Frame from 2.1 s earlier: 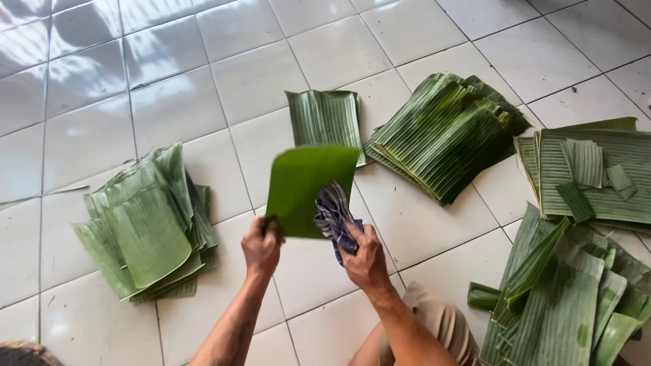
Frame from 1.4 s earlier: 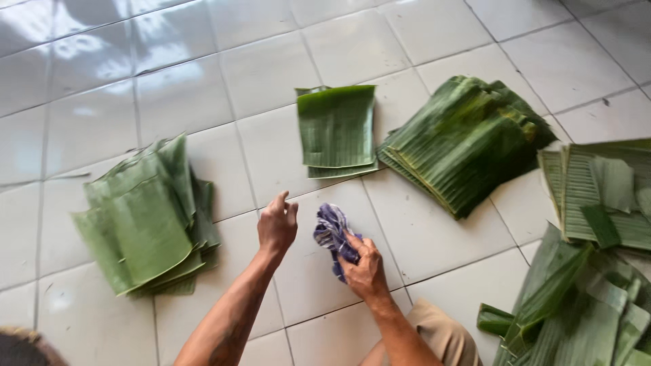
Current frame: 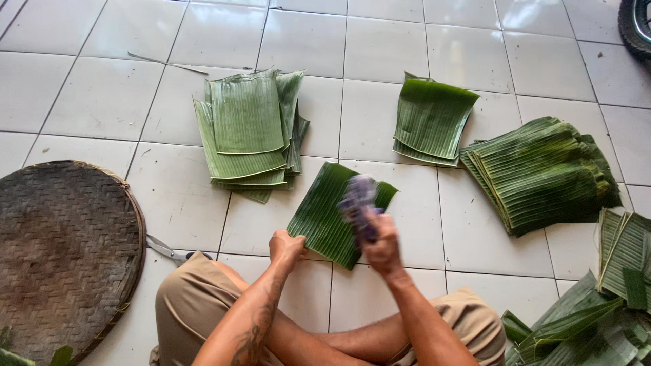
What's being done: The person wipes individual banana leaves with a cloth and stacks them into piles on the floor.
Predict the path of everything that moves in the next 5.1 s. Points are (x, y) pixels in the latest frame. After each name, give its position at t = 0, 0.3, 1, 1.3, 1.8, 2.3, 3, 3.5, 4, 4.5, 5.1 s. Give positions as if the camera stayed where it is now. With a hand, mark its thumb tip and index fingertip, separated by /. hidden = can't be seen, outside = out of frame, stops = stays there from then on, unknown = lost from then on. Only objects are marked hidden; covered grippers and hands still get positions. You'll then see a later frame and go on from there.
purple striped cloth: (360, 206) (306, 212) (378, 177) (329, 240) (430, 210) (376, 206) (333, 205) (324, 237) (331, 252) (370, 204) (358, 281)
green banana leaf square: (336, 216) (345, 207) (335, 213) (346, 209) (355, 180) (343, 238) (353, 221) (359, 214) (358, 217) (350, 227) (364, 223)
left hand: (305, 243)/(302, 244) (297, 242)/(294, 240) (306, 241)/(295, 241) (302, 241)/(295, 241) (313, 222)/(317, 228) (336, 265)/(344, 251) (334, 269)/(297, 227) (335, 269)/(298, 226) (331, 268)/(300, 226) (343, 273)/(300, 227) (325, 239)/(300, 209)
right hand: (353, 230)/(358, 212) (317, 216)/(307, 208) (383, 201)/(374, 185) (347, 264)/(329, 250) (427, 209)/(429, 209) (384, 234)/(380, 221) (347, 209)/(336, 197) (346, 250)/(331, 236) (356, 270)/(345, 254) (371, 233)/(369, 211) (384, 302)/(360, 292)

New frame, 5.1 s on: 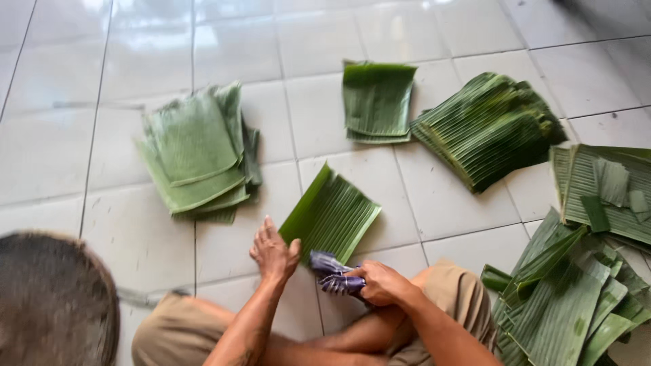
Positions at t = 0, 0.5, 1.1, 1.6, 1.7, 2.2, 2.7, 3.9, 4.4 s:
purple striped cloth: (335, 274) (363, 218) (349, 210) (346, 214) (344, 213) (345, 209) (334, 213) (375, 183) (280, 226)
green banana leaf square: (378, 100) (378, 100) (378, 100) (378, 100) (383, 97) (352, 118) (357, 117) stops
green banana leaf square: (330, 217) (347, 136) (382, 103) (389, 99) (385, 102) (352, 125) stops
green banana leaf square: (190, 140) (190, 140) (190, 140) (190, 140) (190, 140) (190, 140) (192, 136) (309, 229) (314, 229)
ribbed banana leaf piece: (377, 138) (377, 138) hidden hidden hidden (327, 98) (323, 112) stops
left hand: (297, 242)/(265, 218) (319, 151)/(323, 153) (366, 114)/(348, 118) (367, 112)/(348, 112) (366, 121)/(340, 114) (337, 145)/(328, 143) (247, 156)/(223, 141) (264, 256)/(260, 262) (268, 263)/(263, 262)
right hand: (363, 287)/(339, 284) (391, 233)/(367, 232) (375, 222)/(365, 216) (373, 227)/(366, 219) (369, 226)/(356, 219) (366, 220)/(352, 210) (348, 228)/(335, 213) (361, 193)/(366, 188) (295, 229)/(280, 221)

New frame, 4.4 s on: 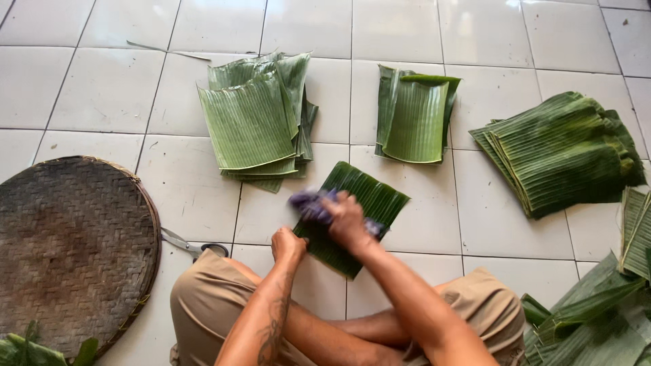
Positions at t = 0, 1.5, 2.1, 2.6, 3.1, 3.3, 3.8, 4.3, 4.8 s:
purple striped cloth: (320, 207) (340, 192) (340, 192) (340, 192) (340, 192) (340, 189) (316, 194) (331, 236) (359, 238)
left hand: (302, 241)/(296, 239) (354, 241)/(350, 218) (144, 306)/(142, 311) outside (274, 228)/(267, 208) (307, 239)/(293, 234) (304, 241)/(289, 231) (309, 240)/(294, 227) (313, 241)/(292, 229)
right hand: (337, 214)/(323, 203) (385, 239)/(383, 241) (273, 285)/(262, 283) outside (332, 237)/(329, 226) (335, 225)/(341, 195) (324, 213)/(319, 205) (347, 254)/(339, 243) (374, 258)/(366, 244)

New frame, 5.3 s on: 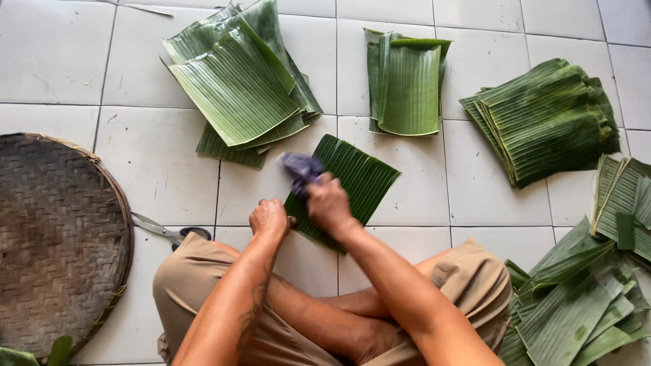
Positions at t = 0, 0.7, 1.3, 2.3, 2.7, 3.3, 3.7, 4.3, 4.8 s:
purple striped cloth: (302, 173) (455, 196) (310, 217) (353, 151) (363, 178) (408, 164) (323, 216) (340, 244) (68, 277)
green banana leaf square: (343, 191) (347, 172) (349, 195) (345, 206) (347, 203) (348, 201) (353, 200) (358, 215) (309, 246)
left hand: (287, 214)/(275, 210) (324, 232)/(322, 237) (307, 236)/(287, 201) (319, 240)/(285, 202) (320, 241)/(287, 201) (326, 253)/(287, 200) (309, 233)/(290, 200) (317, 232)/(280, 188) (264, 216)/(244, 210)
right hand: (315, 200)/(312, 196) (474, 196)/(470, 198) (320, 214)/(318, 204) (357, 170)/(351, 154) (375, 197)/(369, 179) (414, 176)/(411, 165) (319, 248)/(310, 231) (357, 257)/(343, 248) (16, 311)/(11, 310)

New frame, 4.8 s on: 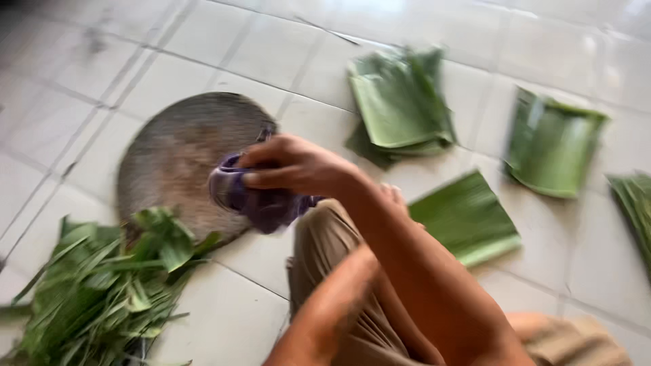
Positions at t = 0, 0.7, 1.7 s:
purple striped cloth: (259, 193) (296, 174) (502, 286)
green banana leaf square: (463, 221) (426, 228) (560, 226)
left hand: (384, 214)/(372, 202) (362, 177)/(358, 174) (436, 218)/(436, 216)
right hand: (265, 187)/(262, 186) (268, 153)/(262, 147) (499, 287)/(491, 273)

